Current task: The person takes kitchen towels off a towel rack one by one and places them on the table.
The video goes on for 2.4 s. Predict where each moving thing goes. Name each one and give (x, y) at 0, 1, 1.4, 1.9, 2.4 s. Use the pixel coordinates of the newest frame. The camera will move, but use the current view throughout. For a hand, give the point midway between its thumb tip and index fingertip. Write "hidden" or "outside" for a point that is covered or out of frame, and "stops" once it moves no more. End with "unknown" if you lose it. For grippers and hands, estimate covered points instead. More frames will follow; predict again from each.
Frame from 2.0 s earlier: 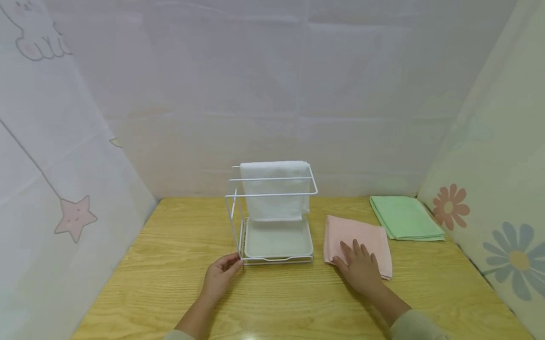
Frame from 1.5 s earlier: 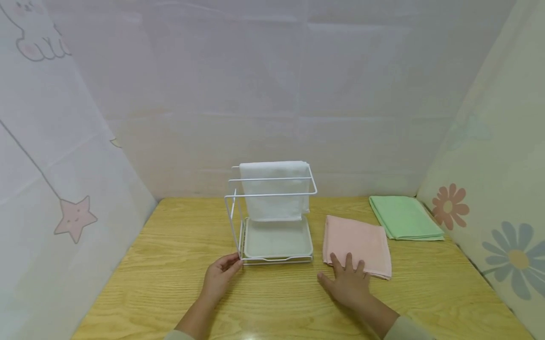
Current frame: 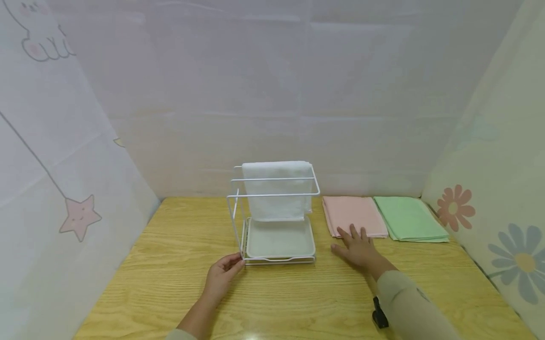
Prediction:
right hand: (328, 237) (330, 213) (329, 194) (323, 168) (306, 156)

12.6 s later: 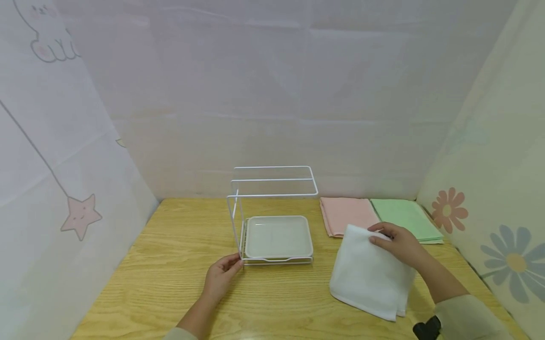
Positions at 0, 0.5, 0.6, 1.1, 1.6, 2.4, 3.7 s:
right hand: (362, 235) (355, 238) (354, 239) (350, 242) (350, 238) (346, 252) (346, 255)

